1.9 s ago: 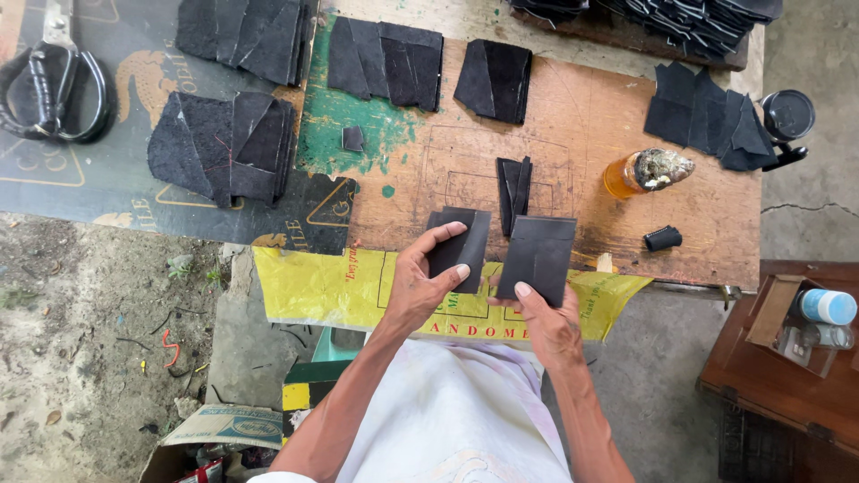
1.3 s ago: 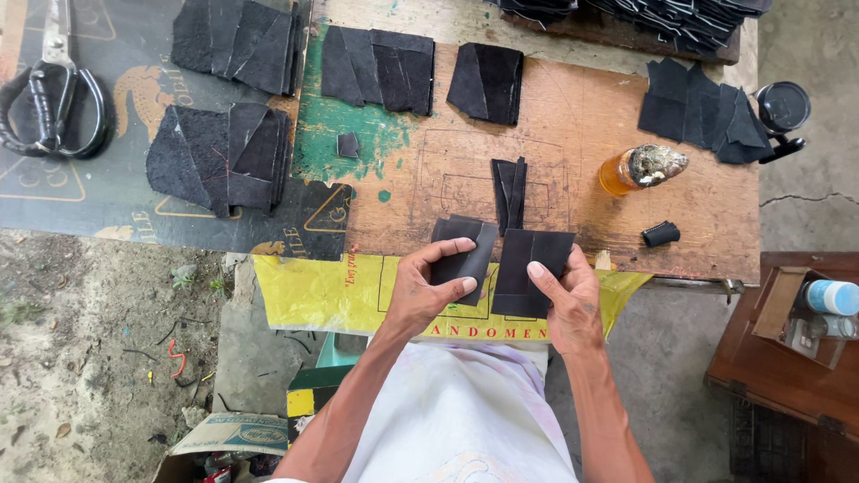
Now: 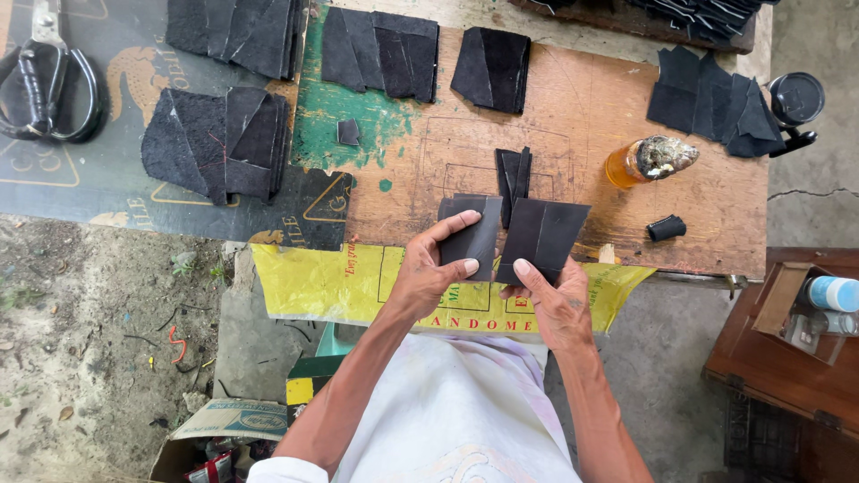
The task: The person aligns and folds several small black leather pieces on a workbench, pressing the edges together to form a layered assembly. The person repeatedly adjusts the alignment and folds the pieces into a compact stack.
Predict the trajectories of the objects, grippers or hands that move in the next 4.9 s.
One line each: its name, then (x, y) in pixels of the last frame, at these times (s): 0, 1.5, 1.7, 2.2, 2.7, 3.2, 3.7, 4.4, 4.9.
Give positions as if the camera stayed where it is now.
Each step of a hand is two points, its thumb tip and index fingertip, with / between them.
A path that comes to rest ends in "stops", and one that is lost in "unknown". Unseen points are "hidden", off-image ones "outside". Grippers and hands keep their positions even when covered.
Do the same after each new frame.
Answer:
right hand: (519, 264)/(521, 245) (512, 264)/(512, 248) (512, 264)/(514, 246) (499, 280)/(513, 245) (497, 277)/(511, 241) (497, 276)/(511, 251) (498, 277)/(512, 245) (498, 273)/(506, 255) (495, 273)/(500, 253)

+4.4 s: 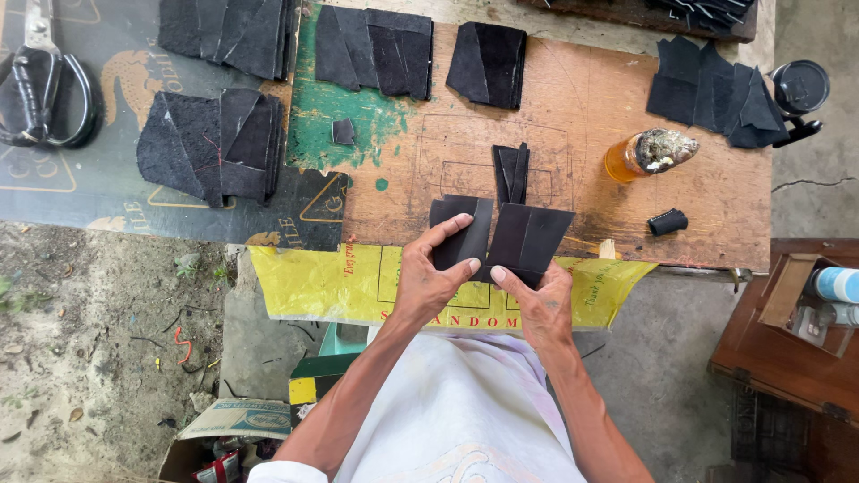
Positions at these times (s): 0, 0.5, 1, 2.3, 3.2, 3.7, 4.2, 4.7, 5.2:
black leather patchwork piece: (462, 237) (462, 238) (475, 215) (462, 265) (460, 266) stops
black leather patchwork piece: (528, 244) (523, 246) (542, 228) (526, 262) (524, 265) (521, 266) stops
left hand: (478, 263)/(468, 218) (480, 268)/(467, 225) (496, 251)/(485, 193) (483, 260)/(484, 221) (479, 264)/(480, 221) (474, 258)/(478, 222) (478, 254)/(478, 225) (477, 256)/(477, 228) (478, 248)/(475, 223)
right hand: (496, 271)/(504, 253) (492, 271)/(498, 251) (519, 253)/(530, 216) (503, 263)/(509, 233) (499, 265)/(509, 234) (495, 263)/(506, 234) (495, 259)/(505, 229) stops

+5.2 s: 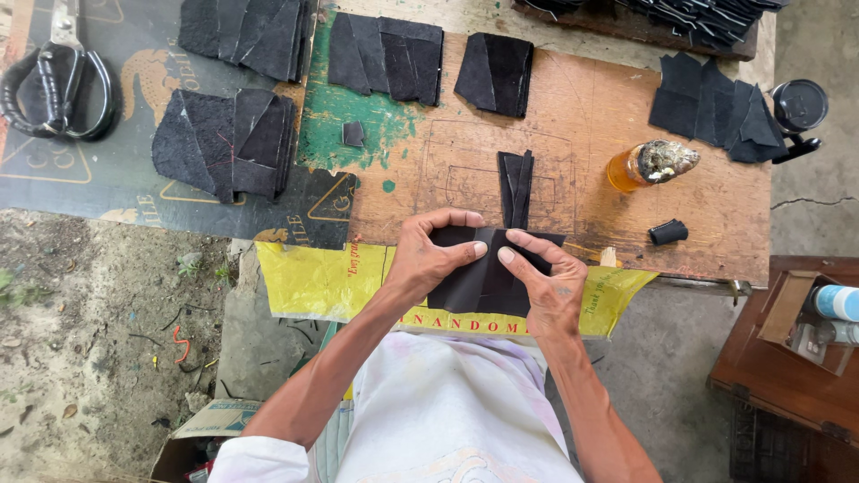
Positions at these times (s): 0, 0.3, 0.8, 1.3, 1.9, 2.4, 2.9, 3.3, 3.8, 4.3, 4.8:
left hand: (482, 249)/(479, 225) (483, 249)/(479, 225) (480, 240)/(479, 224) (479, 244)/(478, 228) (477, 243)/(476, 232) (476, 246)/(474, 236) (481, 249)/(472, 231) (477, 252)/(468, 204) (475, 251)/(462, 198) (477, 262)/(476, 219) (471, 255)/(460, 222)

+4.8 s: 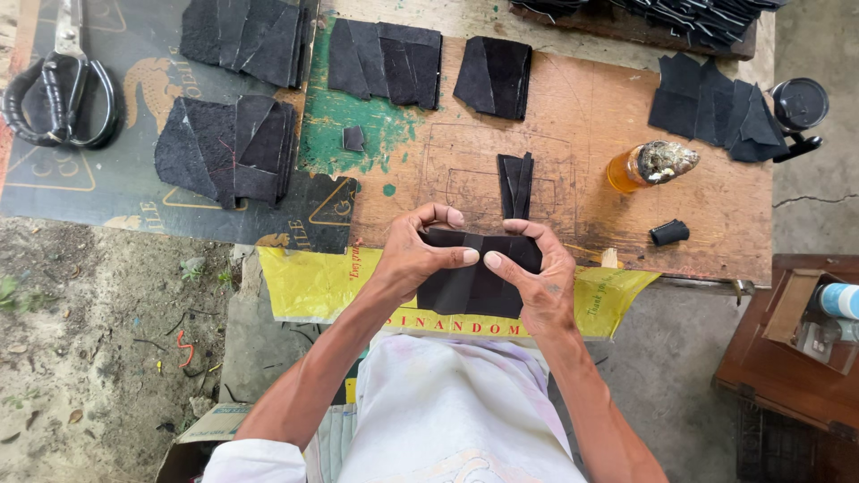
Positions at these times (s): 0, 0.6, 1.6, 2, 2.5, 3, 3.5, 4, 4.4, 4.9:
black leather patchwork piece: (450, 271) (459, 237) (406, 193) (432, 163) (455, 149) (416, 195) (412, 200) (393, 213) (416, 234) (422, 231)
black leather patchwork piece: (507, 275) (519, 244) (460, 191) (487, 161) (507, 153) (468, 194) (468, 202) (450, 215) (472, 237) (478, 236)
thin black leather strip: (523, 188) (523, 188) (523, 188) (533, 179) (601, 202) (521, 256) (489, 259) (505, 257) (515, 241) (518, 240)
left hand: (471, 258)/(460, 225) (461, 247)/(459, 217) (462, 228)/(448, 198) (493, 195)/(477, 163) (515, 188)/(500, 150) (484, 234)/(462, 200) (489, 249)/(461, 201) (451, 248)/(439, 218) (473, 273)/(463, 241) (474, 272)/(468, 240)
right hand: (489, 259)/(505, 227) (502, 257)/(541, 213) (534, 217)/(547, 198) (516, 206)/(540, 174) (586, 210)/(609, 198) (518, 252)/(537, 248) (486, 292)/(501, 272) (501, 285)/(509, 243) (506, 279)/(527, 226) (506, 280)/(528, 222)

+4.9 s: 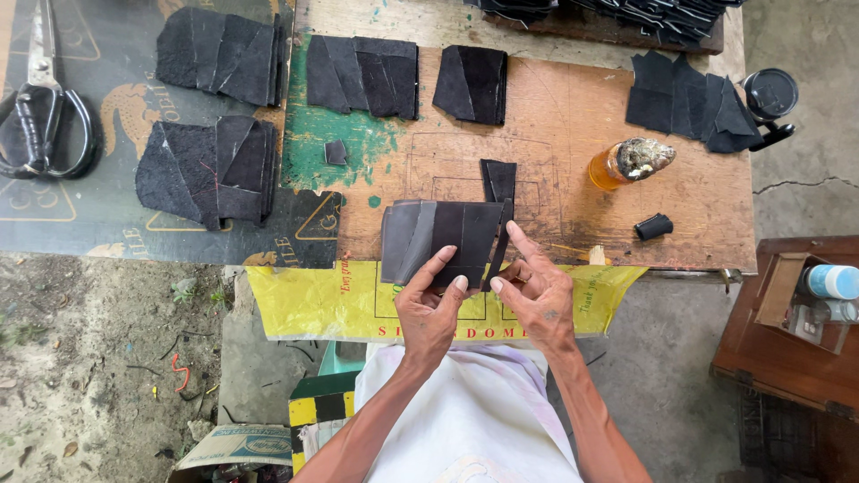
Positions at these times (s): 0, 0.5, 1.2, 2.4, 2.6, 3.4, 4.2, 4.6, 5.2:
black leather patchwork piece: (408, 241) (410, 241) (408, 239) (392, 201) (403, 219) (419, 230) stops
black leather patchwork piece: (464, 243) (467, 243) (463, 241) (449, 201) (461, 220) (473, 231) stops
thin black leather strip: (502, 246) (501, 242) (498, 242) (509, 239) (515, 231) (507, 234) stops
left hand: (462, 278)/(454, 248) (461, 276)/(455, 244) (476, 283)/(451, 241) (457, 242)/(438, 204) (459, 255)/(448, 218) (473, 267)/(461, 229) stops
right hand: (495, 284)/(512, 226) (497, 282)/(512, 223) (501, 272)/(527, 214) (503, 276)/(503, 247) (509, 264)/(513, 230) (506, 264)/(506, 233) stops

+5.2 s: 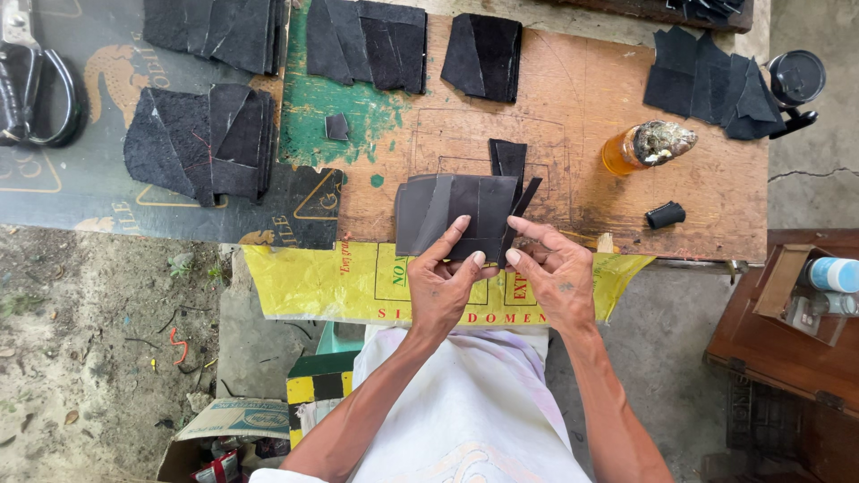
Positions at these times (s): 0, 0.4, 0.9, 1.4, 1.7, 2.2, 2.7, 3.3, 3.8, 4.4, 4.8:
black leather patchwork piece: (423, 215) (421, 215) (421, 215) (419, 214) (417, 213) (417, 213) (416, 213) (414, 215) (413, 214) (410, 214) (406, 229)
thin black leather strip: (515, 220) (515, 220) (516, 221) (517, 222) (512, 222) (512, 223) (507, 228) stops
left hand: (481, 255)/(468, 216) (478, 255)/(466, 215) (481, 255)/(469, 217) (481, 255)/(468, 215) (479, 248)/(460, 214) (481, 249)/(461, 216) (479, 249)/(457, 214) (481, 244)/(457, 217) (481, 241)/(455, 216) (481, 242)/(455, 226) (459, 270)/(450, 233)
right hand: (510, 256)/(513, 221) (512, 251)/(511, 219) (506, 257)/(514, 219) (505, 256)/(515, 219) (506, 257)/(511, 219) (501, 256)/(509, 220) (503, 257)/(508, 222) (501, 253)/(510, 223) stops

